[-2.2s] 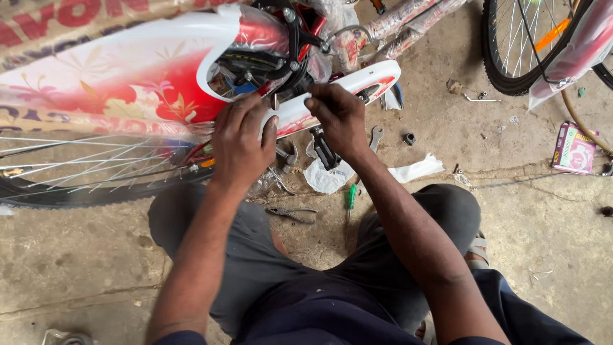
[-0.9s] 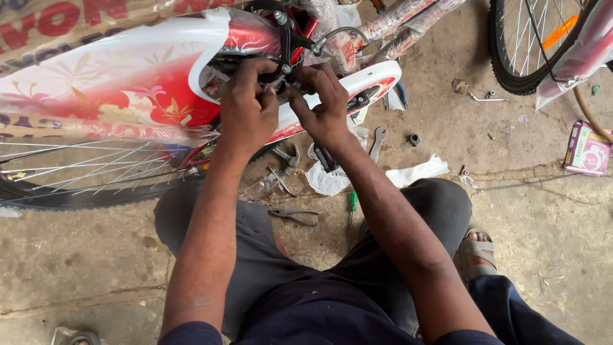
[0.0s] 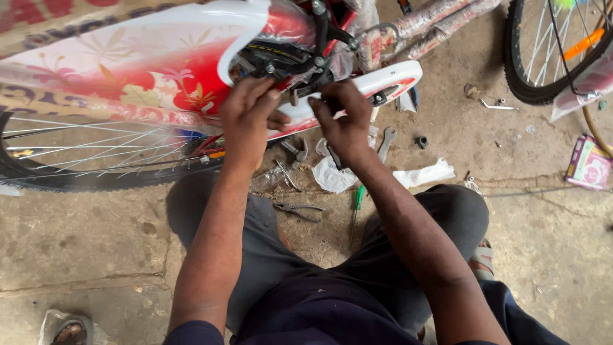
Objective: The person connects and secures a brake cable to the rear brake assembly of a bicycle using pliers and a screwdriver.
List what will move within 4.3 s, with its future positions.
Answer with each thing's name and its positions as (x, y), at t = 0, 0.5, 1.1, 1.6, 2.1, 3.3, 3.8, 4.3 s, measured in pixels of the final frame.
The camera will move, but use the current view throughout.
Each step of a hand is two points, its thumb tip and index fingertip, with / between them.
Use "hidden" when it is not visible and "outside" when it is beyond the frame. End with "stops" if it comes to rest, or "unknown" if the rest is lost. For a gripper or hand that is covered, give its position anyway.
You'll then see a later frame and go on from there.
left hand: (272, 94)/(270, 82) (285, 87)/(281, 81) (271, 88)/(270, 86) (273, 87)/(268, 84) (282, 95)/(279, 72) (276, 97)/(278, 83) (286, 83)/(281, 80) (262, 86)/(255, 83)
right hand: (309, 107)/(313, 101) (302, 104)/(304, 95) (317, 81)/(326, 61) (309, 84)/(316, 81) (309, 90)/(320, 72) (281, 106)/(281, 93) (305, 116)/(305, 105) (286, 106)/(270, 99)

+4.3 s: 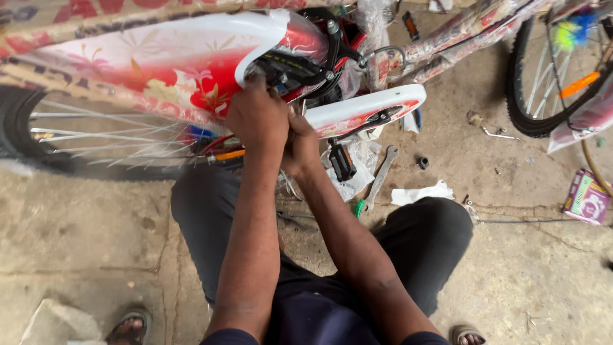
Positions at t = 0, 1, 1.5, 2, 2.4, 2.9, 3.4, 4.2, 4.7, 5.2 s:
left hand: (272, 93)/(265, 89) (274, 91)/(269, 83) (285, 93)/(274, 81) (282, 96)/(277, 98) (268, 98)/(264, 97) (263, 95)/(261, 99) (283, 71)/(270, 78) (290, 123)/(284, 119) (295, 129)/(289, 125) (297, 130)/(292, 127)
right hand: (291, 114)/(277, 106) (287, 112)/(284, 113) (292, 132)/(289, 131) (276, 135)/(276, 127) (287, 114)/(277, 109) (291, 102)/(284, 104) (256, 149)/(254, 151) (342, 183)/(343, 181) (337, 187)/(336, 174) (368, 174)/(372, 168)

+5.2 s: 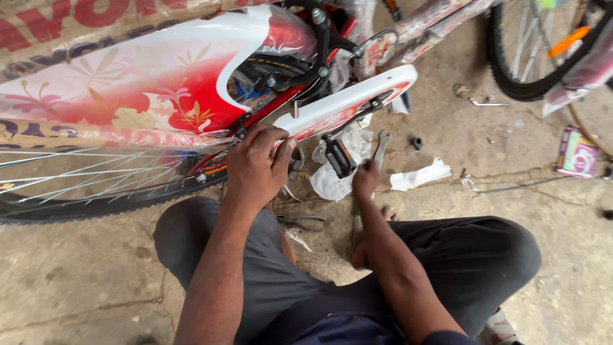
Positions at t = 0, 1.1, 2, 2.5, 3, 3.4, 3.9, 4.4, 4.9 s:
small silver metal clamp: hidden (326, 150) (317, 147) (294, 95) hidden hidden hidden hidden hidden
left hand: (293, 143)/(285, 140) (349, 167)/(331, 160) (312, 155)/(312, 136) (271, 119)/(258, 89) (278, 104)/(267, 89) (281, 109)/(267, 102) (276, 111)/(267, 99) stops
right hand: (364, 164)/(366, 156) (328, 154)/(341, 151) (324, 149)/(323, 137) (308, 98)/(304, 90) (300, 95)/(295, 84) (298, 96)/(295, 86) stops

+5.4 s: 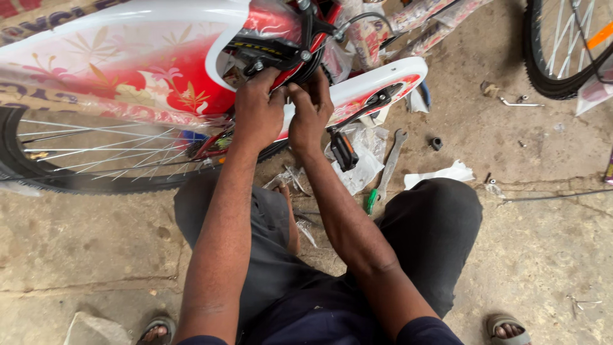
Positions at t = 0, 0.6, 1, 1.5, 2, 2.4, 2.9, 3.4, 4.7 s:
small silver metal clamp: hidden hidden hidden (306, 104) (299, 112) (295, 113) (295, 120) (295, 121) (295, 133)
left hand: (284, 89)/(286, 74) (282, 88)/(280, 61) (293, 84)/(283, 58) (299, 117)/(293, 109) (294, 118)/(286, 113) (294, 118)/(295, 121) (288, 116)/(293, 119) (290, 119)/(287, 117) (292, 135)/(287, 131)
right hand: (298, 88)/(306, 64) (320, 70)/(309, 61) (319, 62)/(313, 59) (322, 99)/(316, 92) (306, 118)/(301, 109) (302, 122)/(299, 109) (300, 124)/(294, 109) (299, 126)/(295, 111) (298, 130)/(295, 118)

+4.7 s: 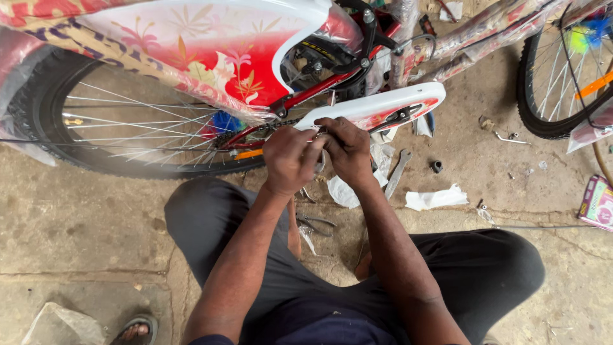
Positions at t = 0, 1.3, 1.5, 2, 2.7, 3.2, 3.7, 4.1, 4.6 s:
left hand: (320, 135)/(314, 131) (321, 86)/(313, 63) (321, 85)/(315, 66) (324, 90)/(316, 72) (319, 96)/(318, 71) (317, 101)/(323, 82) (322, 95)/(322, 80) (313, 98)/(313, 67) (315, 96)/(319, 73)
right hand: (320, 133)/(319, 121) (335, 85)/(334, 81) (327, 83)/(324, 86) (336, 78)/(327, 79) (328, 84)/(324, 78) (328, 88)/(325, 80) (343, 86)/(333, 75) (320, 93)/(325, 72) (309, 82)/(324, 78)

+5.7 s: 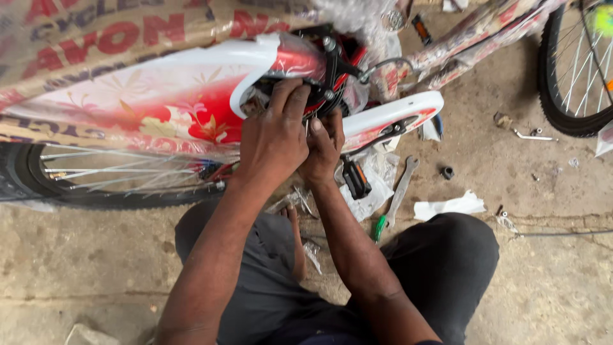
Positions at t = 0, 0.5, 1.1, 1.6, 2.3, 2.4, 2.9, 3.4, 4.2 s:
left hand: (300, 119)/(303, 91) (299, 112)/(306, 91) (292, 104)/(301, 82) (291, 99)/(306, 79) (294, 98)/(306, 89) (294, 98)/(308, 88) (289, 101)/(293, 93) (283, 101)/(293, 91) (303, 118)/(298, 114)
right hand: (315, 122)/(317, 105) (317, 118)/(317, 108) (310, 118)/(311, 99) (297, 130)/(310, 96) (282, 127)/(305, 101) (283, 128)/(304, 103) (282, 125)/(310, 100) (282, 121)/(301, 104) (289, 115)/(296, 104)

